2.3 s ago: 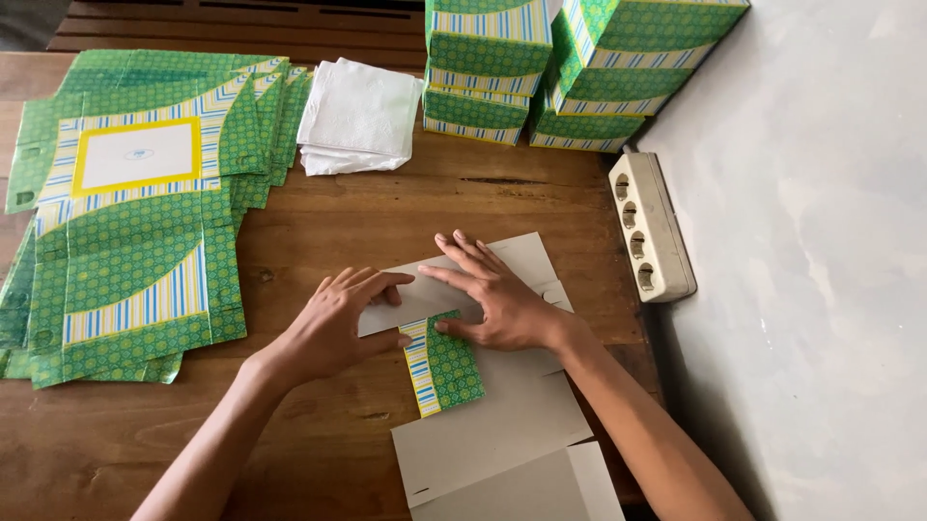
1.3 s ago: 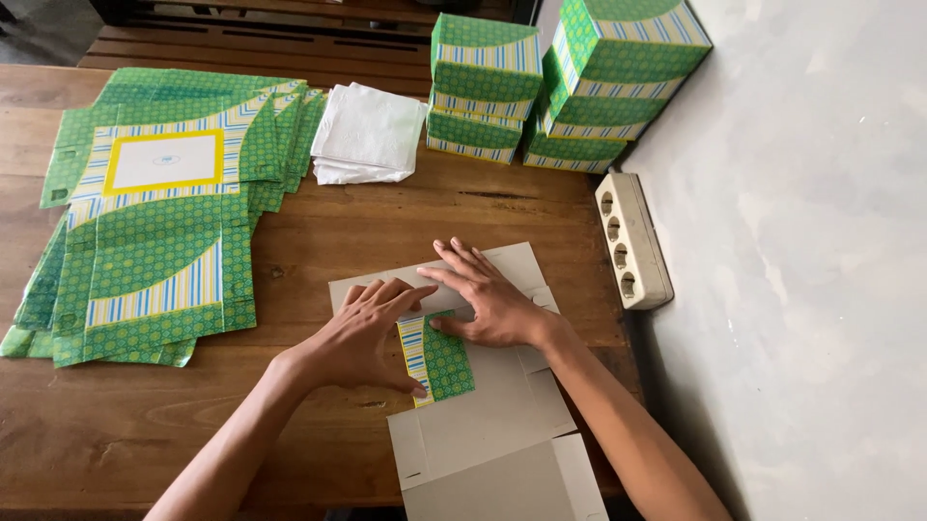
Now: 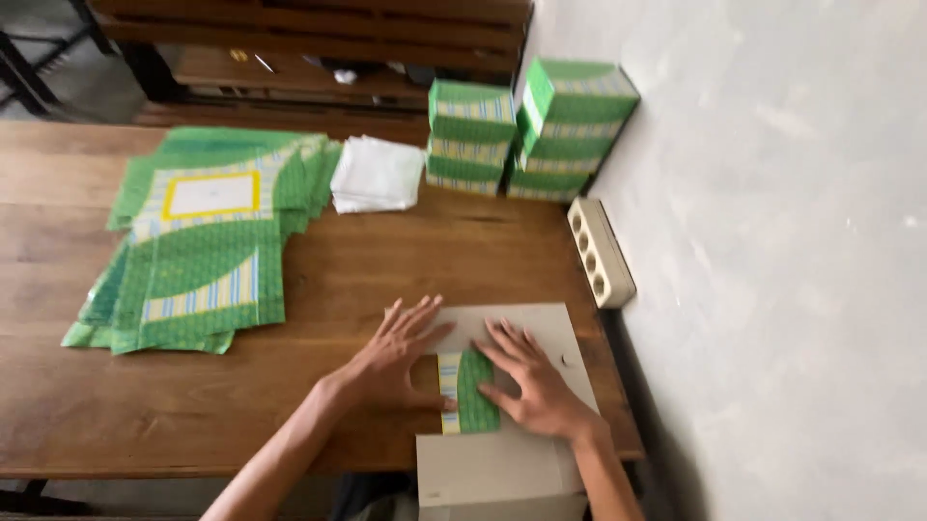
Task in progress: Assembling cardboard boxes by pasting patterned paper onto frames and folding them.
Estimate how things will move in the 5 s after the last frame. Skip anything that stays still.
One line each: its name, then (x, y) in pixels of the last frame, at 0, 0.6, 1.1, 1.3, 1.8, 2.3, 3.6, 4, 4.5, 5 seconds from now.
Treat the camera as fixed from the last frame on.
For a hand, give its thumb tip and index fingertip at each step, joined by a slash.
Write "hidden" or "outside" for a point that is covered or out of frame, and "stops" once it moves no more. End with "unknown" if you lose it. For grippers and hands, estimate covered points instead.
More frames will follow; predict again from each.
green patterned cardboard box blank: (495, 441) (499, 438) (497, 441) (498, 442) (501, 441) (510, 426) (462, 345) (465, 340) stops
left hand: (451, 409)/(458, 321) (456, 406)/(462, 323) (453, 419)/(461, 322) (445, 364)/(459, 325) (454, 395)/(457, 349) (430, 366)/(438, 344) (420, 248)/(405, 245) (458, 282)/(449, 265) (462, 296)/(469, 265) (468, 301)/(470, 271)
right hand: (478, 388)/(472, 337) (484, 391)/(478, 343) (489, 382)/(481, 344) (489, 380)/(480, 345) (496, 376)/(486, 341) (413, 406)/(436, 350) (498, 265)/(489, 265) (477, 280)/(473, 272) (486, 272)/(469, 249) (484, 282)/(470, 253)

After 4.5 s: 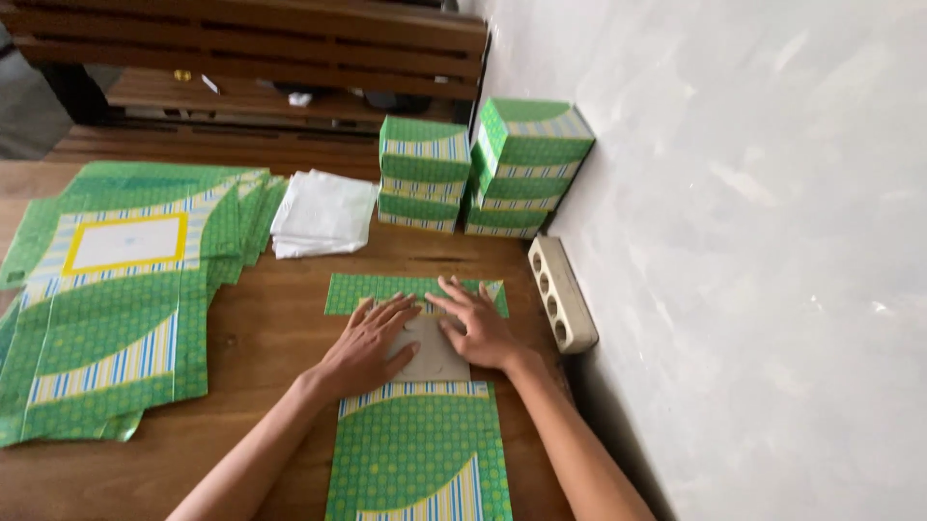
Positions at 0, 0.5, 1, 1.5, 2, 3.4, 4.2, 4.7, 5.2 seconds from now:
green patterned cardboard box blank: (417, 402) (423, 404) (424, 411) (420, 427) stops
left hand: (413, 350)/(421, 314) (419, 359)/(422, 322) (419, 369)/(422, 326) (421, 379)/(419, 339) (424, 377)/(421, 337) (421, 379)/(420, 338) (421, 381)/(421, 339) (423, 381)/(419, 339) (402, 364)/(400, 317)
right hand: (440, 323)/(421, 298) (438, 334)/(422, 302) (439, 341)/(424, 306) (445, 343)/(427, 321) (454, 352)/(443, 315) (451, 358)/(441, 318) (449, 375)/(441, 317) (449, 371)/(444, 318) (445, 370)/(435, 306)

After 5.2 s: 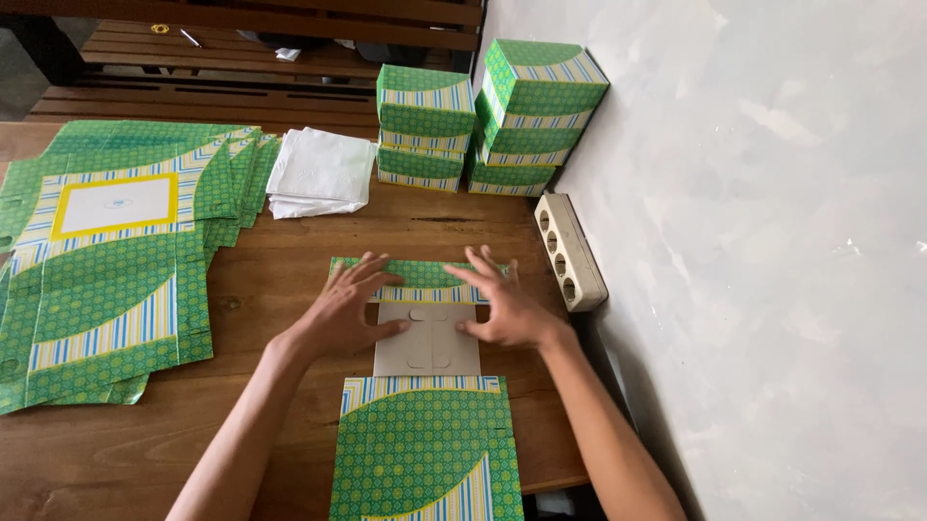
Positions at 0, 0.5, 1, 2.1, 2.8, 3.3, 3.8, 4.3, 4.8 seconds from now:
left hand: (409, 328)/(405, 281) (386, 317)/(387, 273) (384, 380)/(384, 275) (385, 379)/(378, 268) (379, 306)/(369, 264) (382, 373)/(372, 267) (379, 318)/(376, 269) (393, 376)/(388, 278) (327, 245)/(326, 227)
right hand: (453, 334)/(442, 269) (432, 318)/(393, 320) (434, 320)/(395, 318) (432, 318)/(396, 320) (432, 319)/(396, 319) (432, 318)/(395, 318) (432, 318)/(396, 310) (392, 333)/(420, 308) (436, 300)/(447, 294)

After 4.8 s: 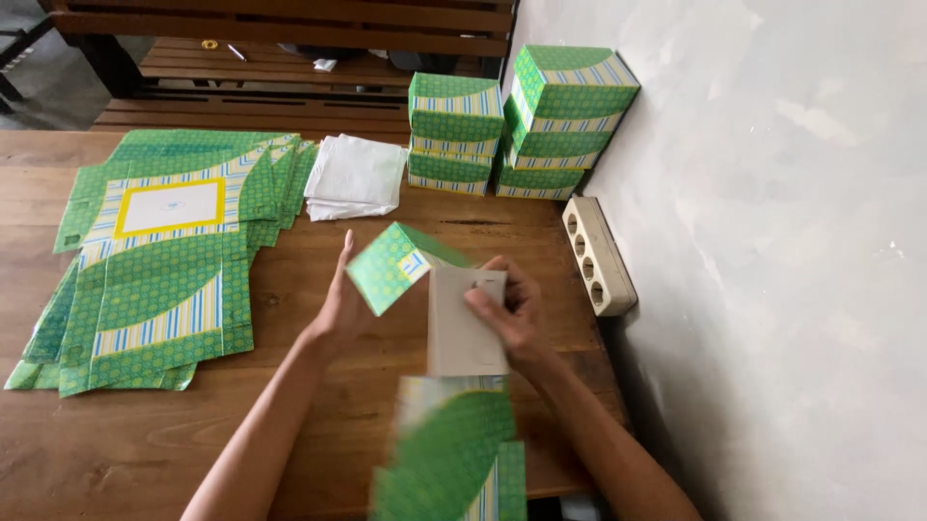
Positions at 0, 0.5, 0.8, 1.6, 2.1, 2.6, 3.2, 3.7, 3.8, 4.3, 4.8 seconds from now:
green patterned cardboard box blank: (456, 388) (530, 379) (417, 376) (399, 369) (392, 361) (391, 383) (421, 358) (429, 346) (427, 344) (424, 347) (400, 352)
left hand: (359, 244)/(358, 228) (422, 270)/(454, 282) (362, 237)/(399, 238) (391, 279)/(377, 250) (350, 264)/(362, 248) (375, 271)/(393, 261) (426, 346)/(429, 291) (451, 394)/(453, 317) (444, 394)/(450, 315) (426, 401)/(446, 319) (500, 383)/(497, 307)
right hand: (461, 298)/(472, 292) (529, 277)/(520, 280) (499, 266)/(505, 265) (477, 291)/(485, 291) (492, 304)/(505, 266) (470, 284)/(490, 253) (520, 281)/(526, 269) (516, 273)/(521, 279) (521, 269)/(526, 277) (557, 321)/(549, 318) (543, 347)/(547, 331)

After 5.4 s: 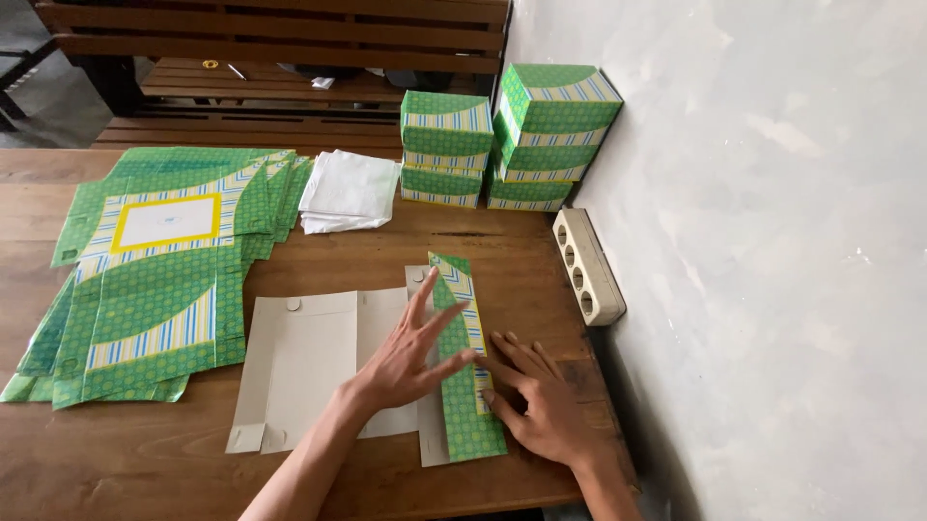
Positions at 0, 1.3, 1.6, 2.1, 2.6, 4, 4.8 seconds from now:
left hand: (470, 356)/(474, 304) (480, 398)/(461, 313) (474, 394)/(463, 312) (479, 402)/(463, 316) (478, 402)/(462, 315) (450, 332)/(420, 262) (438, 339)/(427, 291)
right hand: (483, 393)/(474, 348) (477, 321)/(478, 288) (481, 404)/(486, 354) (475, 350)/(472, 316) (472, 289)/(481, 259) (457, 357)/(433, 337) (520, 315)/(517, 312)

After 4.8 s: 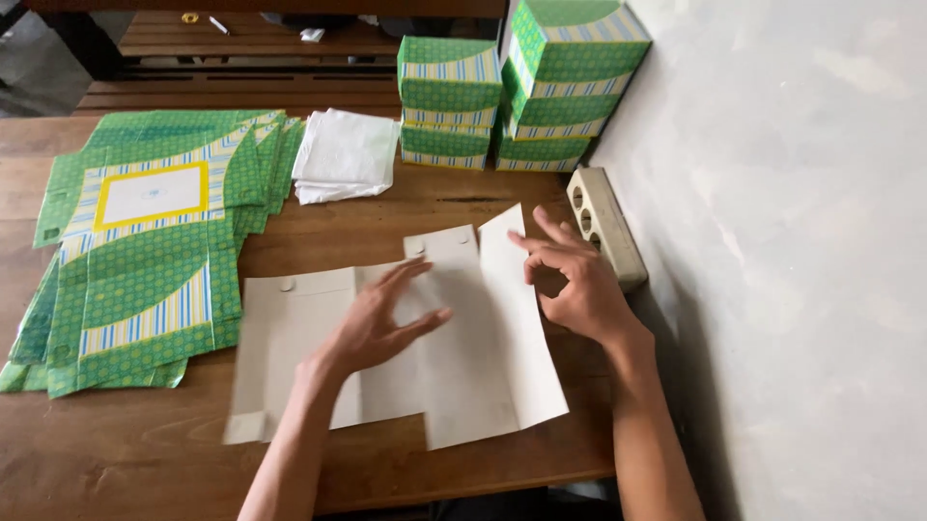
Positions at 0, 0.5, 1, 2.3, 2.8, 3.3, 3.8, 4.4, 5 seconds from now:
green patterned cardboard box blank: (394, 340) (416, 317) (399, 260) (405, 380) (390, 382) stops
left hand: (447, 320)/(433, 267) (289, 283)/(371, 271) (235, 311)/(193, 252) (528, 419)/(521, 361) (502, 406)/(498, 361) (507, 406)/(491, 357) (514, 411)/(489, 356) (502, 408)/(490, 358) (503, 406)/(490, 355)
right hand: (534, 290)/(531, 288) (571, 238)/(569, 229) (558, 252)/(556, 227) (573, 417)/(544, 395) (522, 427)/(503, 395) (503, 351)/(506, 307) (507, 323)/(509, 285) (510, 406)/(515, 354) (503, 311)/(509, 271)

